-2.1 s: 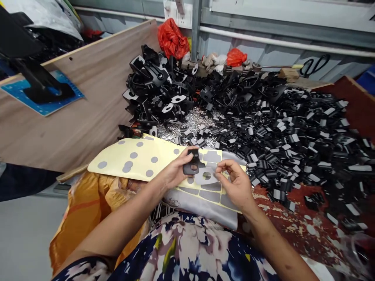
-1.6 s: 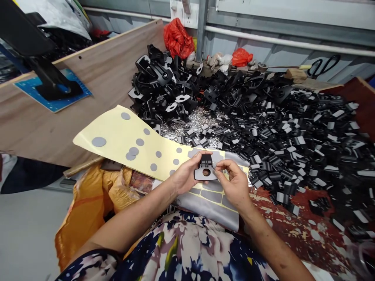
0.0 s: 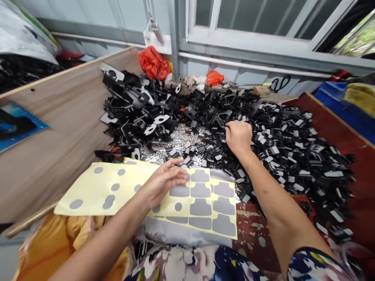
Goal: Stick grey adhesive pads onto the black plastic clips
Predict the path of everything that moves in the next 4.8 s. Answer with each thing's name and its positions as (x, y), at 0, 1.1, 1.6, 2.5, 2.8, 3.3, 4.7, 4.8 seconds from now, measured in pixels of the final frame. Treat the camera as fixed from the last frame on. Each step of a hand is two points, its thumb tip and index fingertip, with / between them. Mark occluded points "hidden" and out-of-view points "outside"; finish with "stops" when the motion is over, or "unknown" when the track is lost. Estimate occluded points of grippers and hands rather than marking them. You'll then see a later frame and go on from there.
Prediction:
black plastic clip: hidden (177, 192) (179, 193) (174, 183) hidden hidden hidden hidden
grey adhesive pad: hidden (183, 198) (181, 200) (172, 194) hidden hidden hidden hidden
black plastic clip: hidden hidden hidden hidden hidden (185, 177) (169, 184) (173, 187)
left hand: (184, 170)/(182, 160) (173, 182)/(179, 176) (174, 181)/(182, 176) (177, 185)/(179, 169) (154, 139)/(161, 133) (183, 179)/(180, 164) (166, 174)/(170, 168) (169, 175)/(175, 171)
right hand: (223, 132)/(220, 132) (193, 193)/(194, 186) (192, 193)/(193, 187) (201, 168)/(199, 166) (212, 124)/(204, 118) (195, 184)/(191, 185) (194, 187)/(196, 182) (192, 187)/(194, 183)

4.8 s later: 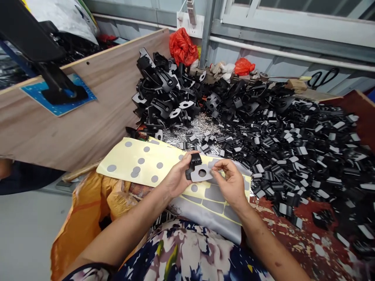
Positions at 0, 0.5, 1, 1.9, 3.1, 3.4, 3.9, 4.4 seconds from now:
black plastic clip: (195, 166) (198, 168) (198, 166) (158, 97) hidden hidden hidden hidden
grey adhesive pad: (202, 173) (198, 174) (198, 176) (159, 101) hidden hidden hidden hidden
black plastic clip: hidden hidden hidden hidden (219, 171) (224, 173) (224, 179) (225, 181)
grey adhesive pad: hidden hidden hidden hidden (220, 196) (220, 196) (232, 189) (224, 187)
left hand: (193, 154)/(197, 153) (194, 155)/(201, 155) (204, 169)/(201, 156) (179, 113)/(188, 109) (228, 173)/(222, 159) (232, 179)/(228, 164) (226, 168)/(227, 165) (223, 167)/(227, 167)
right hand: (212, 170)/(214, 167) (210, 171)/(211, 168) (208, 172)/(208, 170) (247, 125)/(245, 123) (233, 196)/(228, 194) (226, 204)/(220, 206) (242, 187)/(245, 188) (235, 186)/(237, 185)

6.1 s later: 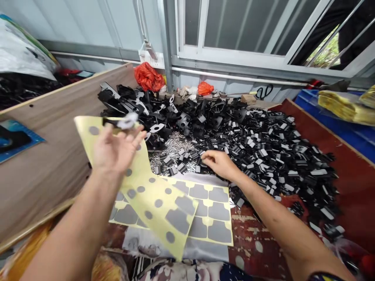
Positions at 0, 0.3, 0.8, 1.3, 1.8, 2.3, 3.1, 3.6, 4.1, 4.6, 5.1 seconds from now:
black plastic clip: hidden hidden (214, 138) (212, 213) (204, 198) (196, 185) (196, 187) (201, 194) (201, 194) (197, 192) (196, 193)
grey adhesive pad: hidden (173, 223) (173, 223) (182, 220) (191, 216) (201, 212) (211, 212) (201, 203) (201, 204) (200, 207) (198, 209)
yellow backing sheet with grey dots: (141, 187) (141, 187) (135, 204) (155, 209) stops
left hand: (122, 126)/(124, 120) (147, 148)/(148, 139) (156, 183)/(150, 172) (197, 218)/(204, 180) (212, 205)/(209, 180) (201, 184)/(197, 173) (200, 184)/(198, 173) (196, 180)/(203, 179) (206, 199)/(204, 180) (207, 197)/(199, 185) (205, 199)/(200, 185)
right hand: (203, 161)/(200, 161) (190, 135)/(184, 127) (209, 139)/(211, 133) (217, 199)/(204, 192) (221, 208)/(211, 195) (209, 208)/(203, 204) (222, 205)/(221, 201) (212, 197)/(212, 194) (212, 197)/(211, 195) (208, 199)/(212, 188) (208, 201)/(207, 192)

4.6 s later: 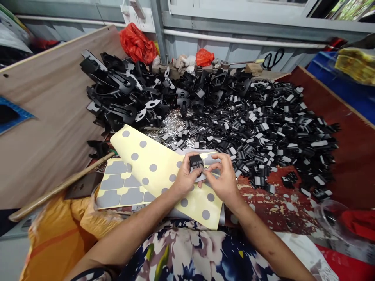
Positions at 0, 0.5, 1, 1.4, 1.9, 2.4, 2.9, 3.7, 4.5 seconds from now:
black plastic clip: (196, 164) (195, 164) (103, 13) hidden hidden hidden hidden hidden hidden
black plastic clip: hidden hidden hidden hidden hidden (199, 187) (209, 203) (187, 171) (191, 174)
grey adhesive pad: (208, 172) (208, 172) (208, 172) (208, 172) (208, 172) (208, 172) (208, 172) (210, 179) (194, 178)
yellow backing sheet with grey dots: (163, 172) (163, 172) (157, 176) (161, 172) (150, 177) (156, 188) stops
left hand: (206, 167)/(198, 157) (203, 169)/(199, 157) (87, 29)/(83, 33) (184, 183)/(195, 168) (176, 176)/(179, 162) (204, 194)/(202, 173) (210, 201)/(219, 185) (191, 168)/(188, 154) (187, 161)/(195, 158)
right hand: (207, 169)/(211, 159) (206, 171)/(206, 163) (188, 200)/(181, 179) (201, 134)/(196, 138) (206, 119)/(199, 117) (212, 203)/(198, 196) (228, 183)/(216, 177) (222, 175)/(223, 164) (202, 173)/(202, 166)

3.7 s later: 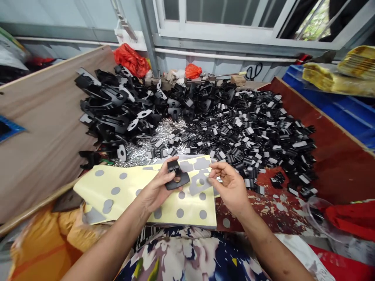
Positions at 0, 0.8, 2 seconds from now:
black plastic clip: (176, 176) (180, 178) (165, 152)
grey adhesive pad: (200, 183) (186, 183) (172, 155)
left hand: (179, 172)/(178, 159) (176, 165)/(184, 162) (165, 158)/(163, 135)
right hand: (209, 177)/(210, 167) (191, 177)/(191, 170) (186, 193)/(184, 184)

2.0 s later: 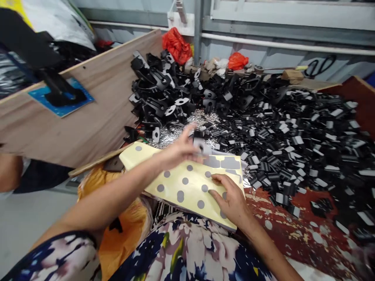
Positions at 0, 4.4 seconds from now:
left hand: (202, 149)/(199, 126) outside
right hand: (211, 188)/(210, 179) (292, 266)/(291, 260)

